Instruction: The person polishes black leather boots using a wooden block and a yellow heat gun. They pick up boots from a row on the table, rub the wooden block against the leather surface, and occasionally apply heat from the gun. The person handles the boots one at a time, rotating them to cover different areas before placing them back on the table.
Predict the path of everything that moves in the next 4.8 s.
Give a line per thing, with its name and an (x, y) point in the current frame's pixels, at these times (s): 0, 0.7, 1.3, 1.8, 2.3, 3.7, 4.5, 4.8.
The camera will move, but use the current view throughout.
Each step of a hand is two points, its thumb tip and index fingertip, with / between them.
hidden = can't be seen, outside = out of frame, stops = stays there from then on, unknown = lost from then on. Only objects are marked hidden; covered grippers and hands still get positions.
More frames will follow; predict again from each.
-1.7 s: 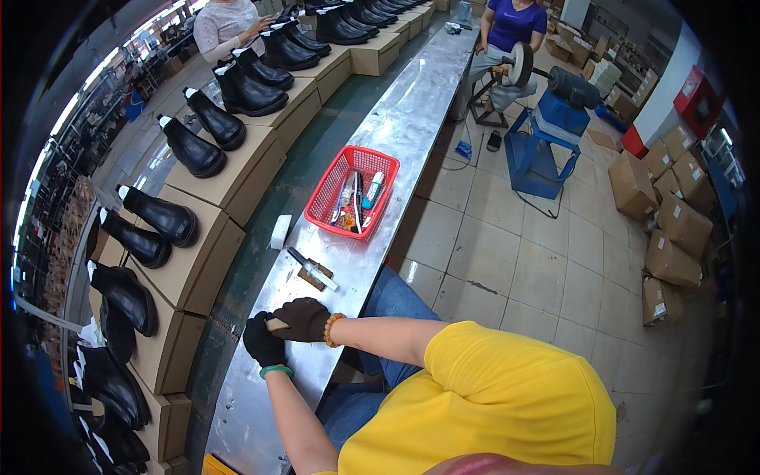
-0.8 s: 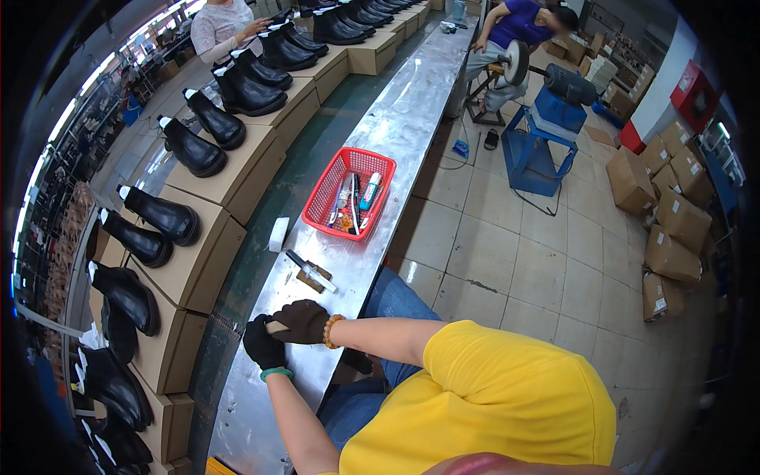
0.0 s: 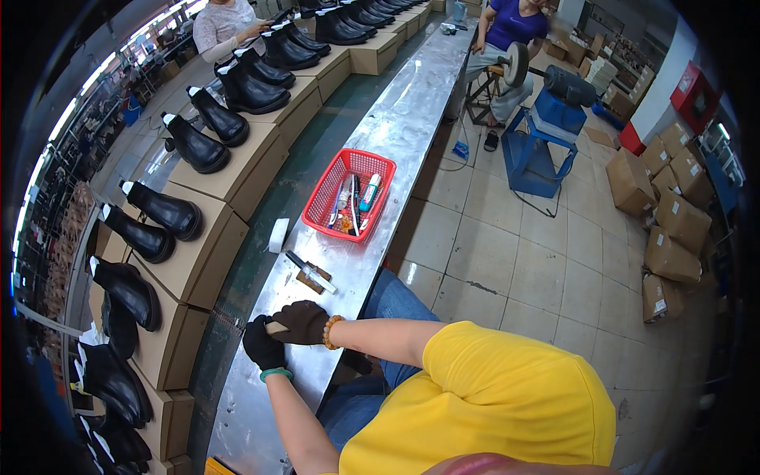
black leather ankle boot: (119, 324) (119, 324) (119, 324) (119, 324) (119, 324) (119, 324) (119, 324) (124, 307)
flat wooden block: (283, 325) (281, 330) (279, 332) (278, 334) (278, 336) (273, 332) (278, 338) (273, 339)
left hand: (273, 323)/(270, 319) (272, 327)/(270, 324) (273, 330)/(267, 326) (270, 331)/(268, 329) (270, 332)/(267, 330) (256, 327)/(245, 322) (136, 318)/(114, 323) (129, 320)/(114, 317)

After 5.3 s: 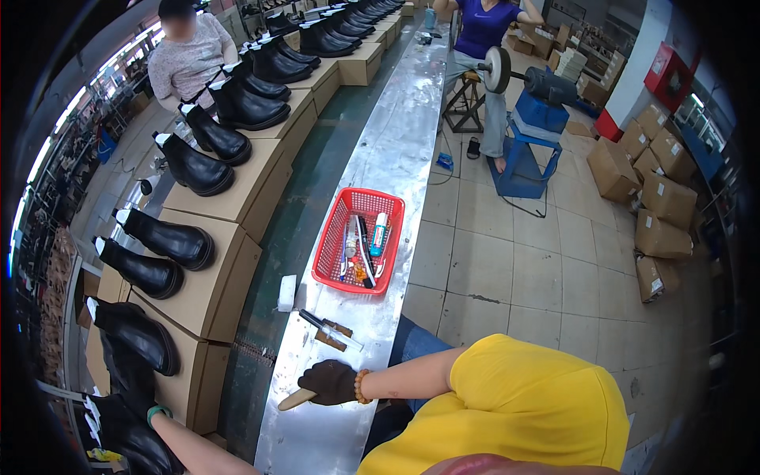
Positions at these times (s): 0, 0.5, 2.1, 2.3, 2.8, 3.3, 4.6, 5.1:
black leather ankle boot: (126, 362) (89, 387) (334, 451) (335, 456) (337, 366) (330, 387) outside outside
flat wooden block: (300, 397) (296, 398) (334, 365) (339, 366) (400, 296) (394, 303) (394, 354) (372, 368)
left hand: (135, 378)/(115, 370) (115, 403)/(98, 395) (279, 466)/(256, 455) (256, 470)/(248, 442) (303, 407)/(300, 368) (320, 392)/(283, 390) (316, 462)/(277, 470) outside
right hand: (311, 398)/(310, 388) (305, 406)/(306, 390) (320, 370)/(307, 366) (319, 381)/(311, 371) (381, 312)/(369, 310) (381, 332)/(360, 300) (383, 368)/(363, 370) (373, 391)/(347, 384)

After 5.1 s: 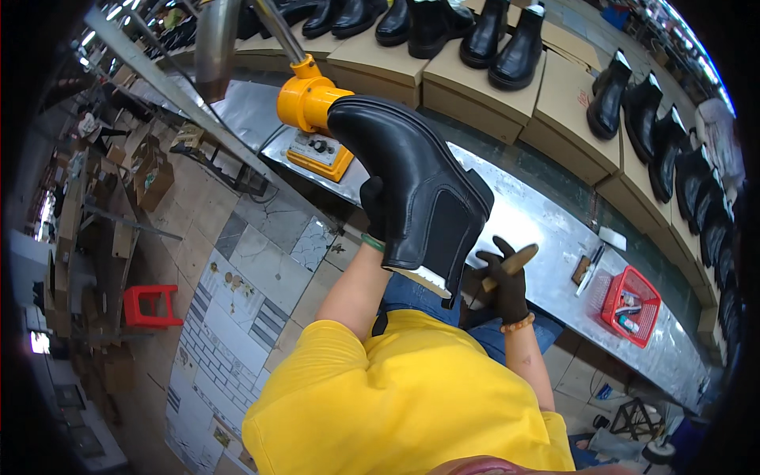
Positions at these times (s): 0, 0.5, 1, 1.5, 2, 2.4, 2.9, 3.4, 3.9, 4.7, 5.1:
black leather ankle boot: (418, 184) (473, 219) (520, 194) (484, 195) (394, 168) (297, 174) (215, 163) (245, 187) (475, 217) (507, 243) (506, 244)
flat wooden block: (509, 267) (542, 262) (606, 252) (562, 207) (516, 241) (519, 245) (520, 246) (523, 248) (563, 247) (571, 246) (567, 239)
left hand: (374, 178)/(408, 159) (432, 177)/(469, 178) (457, 221)/(474, 203) (463, 193)/(478, 185) (372, 161)/(380, 148) (273, 175)/(289, 158) (193, 162)/(196, 165) (230, 187)/(235, 177) (459, 204)/(465, 200) (498, 225)/(503, 226) (498, 228)/(500, 227)
right hand: (491, 262)/(494, 240) (536, 252)/(528, 233) (601, 238)/(590, 215) (559, 191)/(542, 190) (514, 223)/(506, 227) (514, 228)/(508, 233) (515, 228)/(509, 235) (528, 229)/(514, 234) (580, 236)/(564, 232) (590, 223)/(578, 233) (571, 211)/(565, 227)

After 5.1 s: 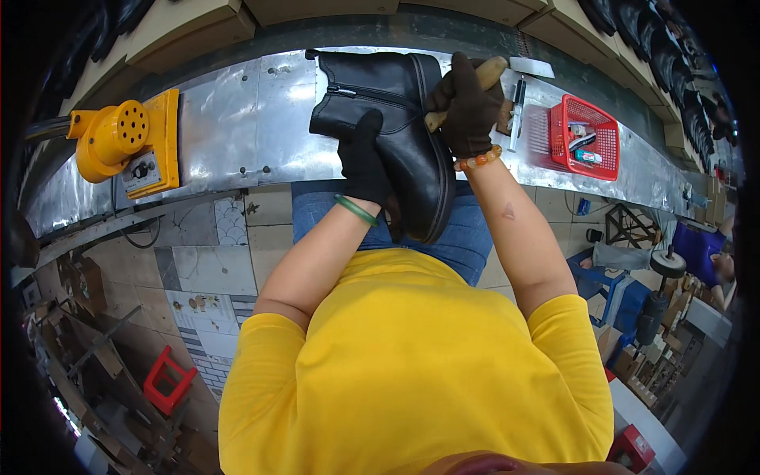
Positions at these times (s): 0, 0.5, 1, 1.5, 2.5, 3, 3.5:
black leather ankle boot: (389, 128) (386, 118) (384, 121) (388, 121) (392, 119) (446, 6) outside
flat wooden block: (467, 94) (470, 93) (456, 85) (470, 98) (490, 137) (477, 156) (474, 155)
left hand: (368, 116)/(374, 111) (359, 111)/(369, 107) (363, 112)/(366, 108) (369, 112)/(366, 109) (374, 123)/(375, 113) (445, 4)/outside outside
right hand: (456, 56)/(455, 79) (484, 58)/(472, 73) (455, 50)/(452, 65) (480, 61)/(472, 74) (489, 110)/(485, 114) (478, 132)/(475, 136) (472, 134)/(470, 136)

